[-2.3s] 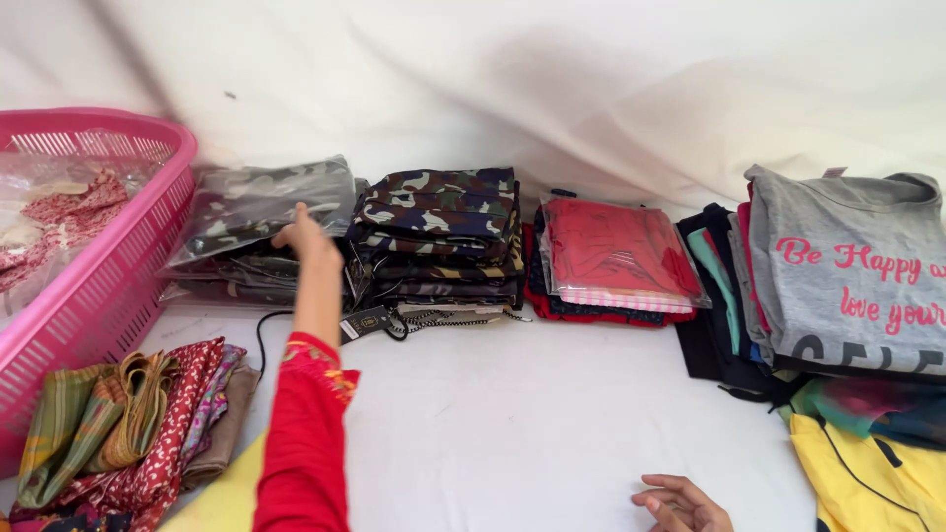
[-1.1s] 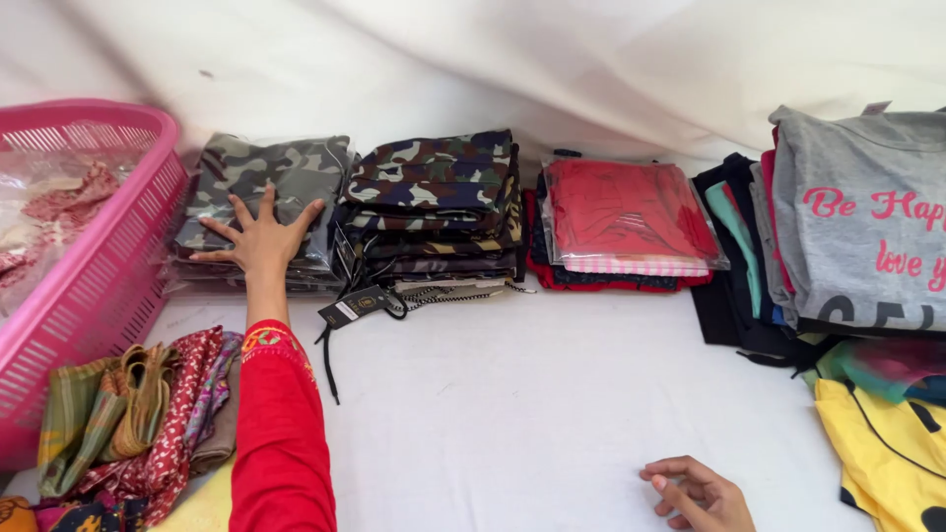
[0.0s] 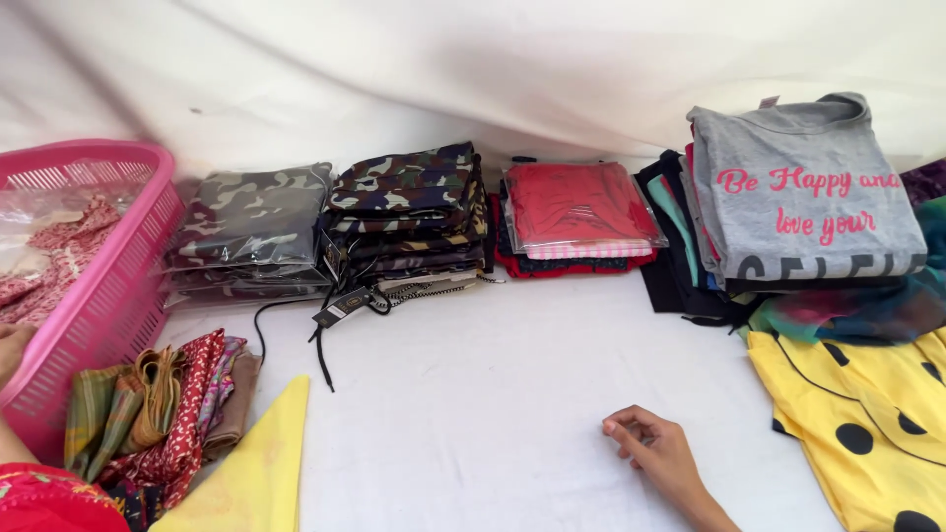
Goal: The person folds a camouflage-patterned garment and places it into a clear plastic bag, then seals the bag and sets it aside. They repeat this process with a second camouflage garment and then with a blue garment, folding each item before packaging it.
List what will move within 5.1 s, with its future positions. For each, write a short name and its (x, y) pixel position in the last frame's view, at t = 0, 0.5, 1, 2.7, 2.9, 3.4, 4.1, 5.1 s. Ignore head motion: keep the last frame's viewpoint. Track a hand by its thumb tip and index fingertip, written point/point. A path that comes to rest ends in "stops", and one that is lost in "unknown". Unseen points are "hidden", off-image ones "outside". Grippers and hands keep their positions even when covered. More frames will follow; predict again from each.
clear plastic bag: hidden hidden hidden outside (32, 256) (497, 433) (457, 416) (506, 399)
right hand: (606, 424)/(607, 429) (605, 424)/(605, 431) (602, 422)/(600, 428) (605, 421)/(605, 425) (606, 422)/(606, 426) (622, 426)/(630, 375) (590, 442)/(586, 391) (654, 450)/(638, 420)

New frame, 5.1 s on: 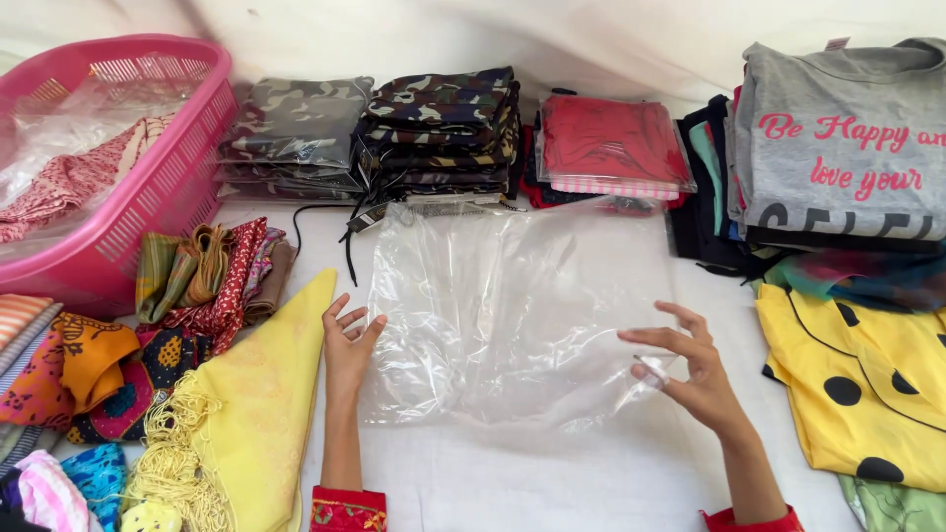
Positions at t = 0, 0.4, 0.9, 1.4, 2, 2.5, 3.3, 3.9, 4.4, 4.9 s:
clear plastic bag: (510, 313) (506, 302) (513, 302) (515, 302) (520, 308) (510, 327) (464, 323) (469, 323) (468, 333) (464, 347)
navy and brown camouflage garment: (440, 100) (440, 100) (440, 100) (440, 100) (440, 100) (440, 100) (440, 100) (423, 56) (504, 145) (591, 324)
left hand: (383, 320)/(346, 298) (369, 308)/(358, 297) (413, 364)/(366, 315) (413, 322)/(393, 285) (472, 349)/(447, 302) (525, 322)/(507, 277) (555, 364)/(569, 352) (560, 368)/(564, 364) (552, 365)/(584, 340) (570, 413)/(595, 402)
right hand: (639, 370)/(629, 343) (634, 378)/(616, 349) (643, 343)/(642, 347) (642, 348)/(639, 348) (586, 379)/(586, 332) (570, 409)/(575, 358) (427, 173)/(412, 105) (456, 37)/(459, 19) (580, 83)/(574, 90) (665, 320)/(665, 317)

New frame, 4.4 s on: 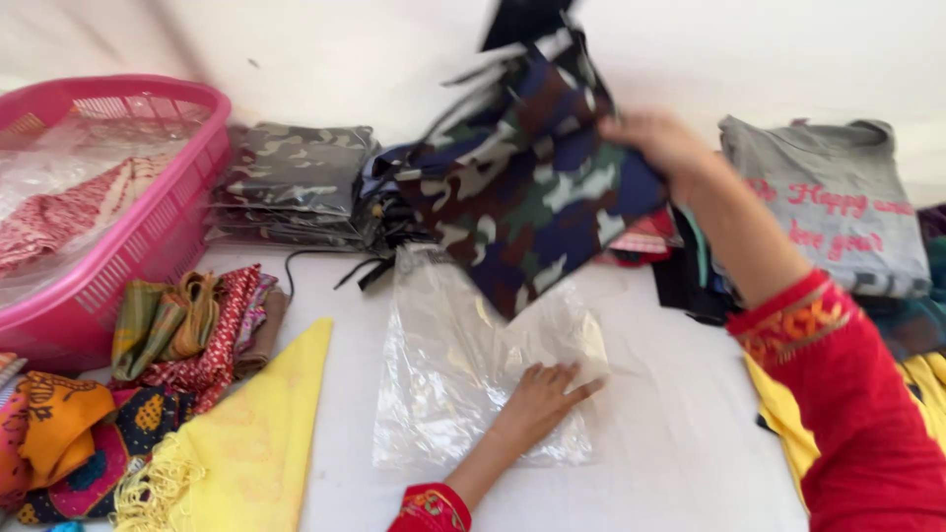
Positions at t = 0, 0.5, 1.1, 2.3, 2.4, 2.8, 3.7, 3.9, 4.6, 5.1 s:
navy and brown camouflage garment: (525, 185) (600, 360) (591, 354) (600, 403) (614, 400) (709, 386) (645, 414) (645, 414) (620, 413) (595, 397)
left hand: (560, 400)/(592, 375) (584, 451)/(609, 440) (535, 428)/(565, 402) (560, 405)/(555, 369) (580, 412)/(552, 354) (543, 411)/(530, 361) (584, 392)/(579, 346) (577, 390)/(577, 358) (601, 425)/(590, 375) (620, 450)/(597, 375)
right hand: (602, 132)/(594, 137) (666, 355)/(663, 351) (584, 327)/(581, 266) (573, 428)/(581, 337) (599, 402)/(609, 324) (699, 388)/(708, 345) (619, 414)/(607, 363) (613, 423)/(605, 375) (601, 476)/(586, 420) (553, 440)/(537, 378)

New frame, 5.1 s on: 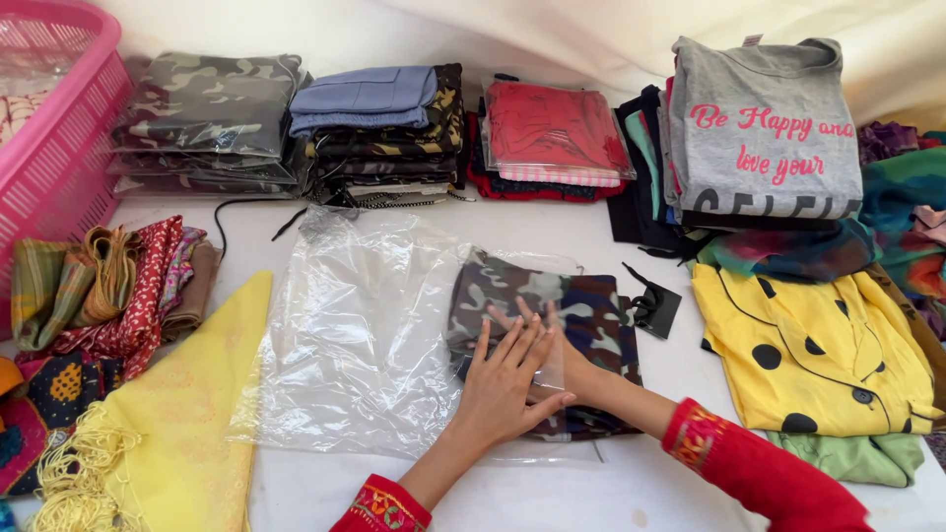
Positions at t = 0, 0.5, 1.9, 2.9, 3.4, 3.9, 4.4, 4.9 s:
clear plastic bag: (414, 334) (414, 334) (419, 337) (433, 345) (445, 341) (438, 342) (440, 351) (444, 354)
navy and brown camouflage garment: (544, 347) (517, 341) (358, 349) (408, 374) (408, 374) (408, 355) (417, 355) (406, 358)
left hand: (571, 397)/(548, 326) (573, 400)/(552, 333) (555, 378)/(556, 337) (478, 342)/(480, 308) (423, 321)/(436, 298) (482, 336)/(465, 290) (393, 330)/(374, 292) (517, 448)/(496, 387)
right hand: (508, 392)/(490, 333) (547, 399)/(532, 344) (436, 385)/(432, 333) (556, 390)/(541, 340) (593, 350)/(586, 331) (486, 374)/(484, 317) (542, 381)/(540, 326) (547, 382)/(541, 328)

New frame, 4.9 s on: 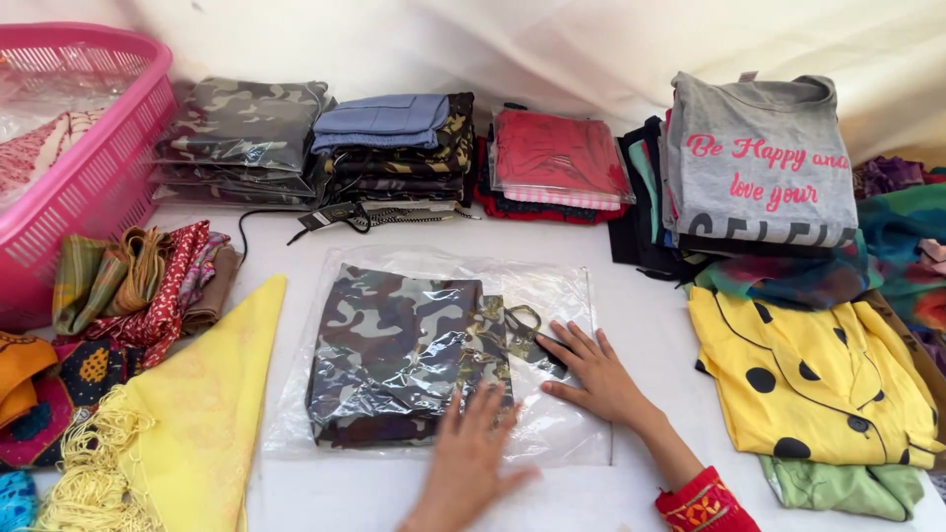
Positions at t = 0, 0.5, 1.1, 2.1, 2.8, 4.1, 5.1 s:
clear plastic bag: (446, 358) (514, 360) (497, 356) (488, 343) (499, 332) (480, 256) (507, 329)
navy and brown camouflage garment: (409, 356) (483, 329) (480, 336) (478, 340) (493, 324) (478, 271) (504, 315)
left hand: (510, 449)/(493, 388) (505, 500)/(518, 446) (453, 490)/(468, 468) (418, 437)/(417, 424) (514, 426)/(526, 375) (398, 364)/(356, 316) (490, 437)/(498, 386)
right hand: (544, 389)/(541, 337) (590, 455)/(596, 418) (602, 419)/(584, 389) (610, 375)/(601, 378) (609, 371)/(611, 337) (570, 283)/(572, 268) (570, 327)/(580, 314)

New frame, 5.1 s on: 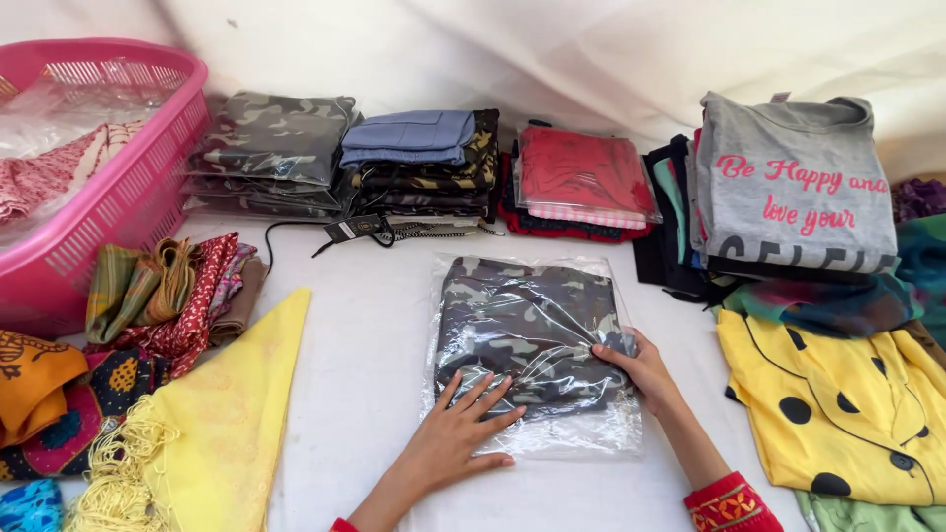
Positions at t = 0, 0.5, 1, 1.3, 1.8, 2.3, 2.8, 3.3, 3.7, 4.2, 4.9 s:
clear plastic bag: (532, 352) (560, 350) (475, 163) (307, 109) (284, 133) stops
navy and brown camouflage garment: (529, 337) (558, 341) (467, 154) (310, 101) (280, 130) (289, 133) stops
folded blue garment: (408, 137) (408, 137) (408, 137) (408, 137) (408, 137) (408, 137) (408, 137) (445, 145) (440, 135) (451, 143) (443, 144)
left hand: (515, 463)/(522, 409) (435, 355)/(428, 336) (474, 350)/(473, 336) (507, 378)/(507, 364) (514, 378)/(504, 368) (514, 375)/(503, 370) (512, 373)/(504, 358) (509, 375)/(511, 361) (508, 373)/(508, 361) (505, 367)/(506, 355) (499, 362)/(492, 348)
right hand: (596, 349)/(604, 334) (625, 323)/(629, 304) (537, 108)/(547, 91) (374, 80)/(391, 80) (324, 103)/(361, 55) (312, 182)/(306, 132) (326, 147)/(340, 109) (395, 191)/(404, 145) (446, 167)/(413, 137) (459, 175)/(431, 143) (472, 310)/(476, 277)

